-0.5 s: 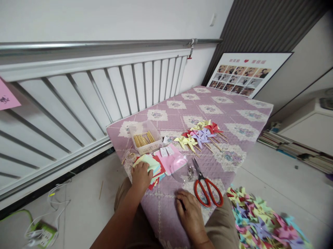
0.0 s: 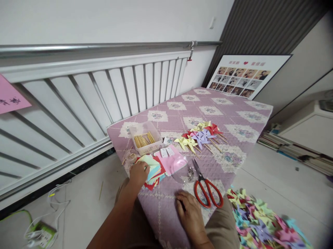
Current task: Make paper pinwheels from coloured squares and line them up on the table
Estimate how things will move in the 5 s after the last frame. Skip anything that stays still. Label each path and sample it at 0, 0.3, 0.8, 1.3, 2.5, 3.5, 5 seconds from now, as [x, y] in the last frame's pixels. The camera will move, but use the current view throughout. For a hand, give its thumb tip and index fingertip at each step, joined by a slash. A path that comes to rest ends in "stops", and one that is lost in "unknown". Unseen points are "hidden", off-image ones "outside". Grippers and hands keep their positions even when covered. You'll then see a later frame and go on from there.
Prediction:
pale green paper square: [147, 164] [146, 163] [145, 162] [144, 162] [145, 163] [172, 203] [178, 197]
left hand: [148, 166]/[148, 167] [147, 165]/[147, 166] [144, 163]/[145, 165] [142, 163]/[143, 165] [142, 166]/[145, 166] [168, 200]/[170, 193] [173, 195]/[176, 188]
right hand: [179, 201]/[176, 198] [179, 200]/[176, 198] [179, 200]/[176, 198] [178, 200]/[176, 198] [178, 201]/[176, 198] [191, 197]/[178, 199] [181, 204]/[178, 205]

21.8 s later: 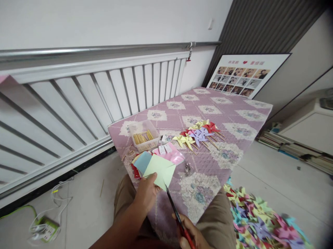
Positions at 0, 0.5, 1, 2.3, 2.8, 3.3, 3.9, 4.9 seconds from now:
pale green paper square: [160, 172] [169, 199] [179, 192] [160, 170] [164, 172] [165, 173] [165, 174] [152, 176]
red-handled scissors: hidden [200, 211] [200, 202] hidden hidden [180, 215] [180, 217] [187, 230]
left hand: [158, 172]/[158, 167] [163, 196]/[165, 199] [167, 196]/[176, 194] [156, 170]/[157, 166] [161, 174]/[163, 173] [161, 175]/[163, 172] [160, 175]/[162, 171] [151, 178]/[151, 173]

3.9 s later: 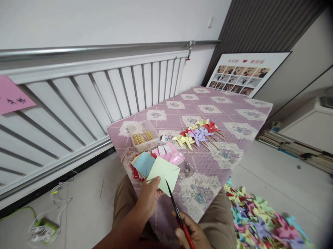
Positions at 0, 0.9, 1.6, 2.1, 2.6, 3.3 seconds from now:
pale green paper square: [164, 175] [151, 177] [169, 199] [170, 198] stops
red-handled scissors: [180, 219] [187, 232] [207, 189] [202, 174] stops
left hand: [160, 177]/[162, 172] [150, 180]/[151, 174] [168, 200]/[160, 207] [168, 199]/[161, 206] [166, 197]/[160, 206] [167, 194]/[163, 201]
right hand: [175, 228]/[170, 214] [186, 244]/[185, 224] [210, 194]/[206, 183] [203, 180]/[201, 175] stops

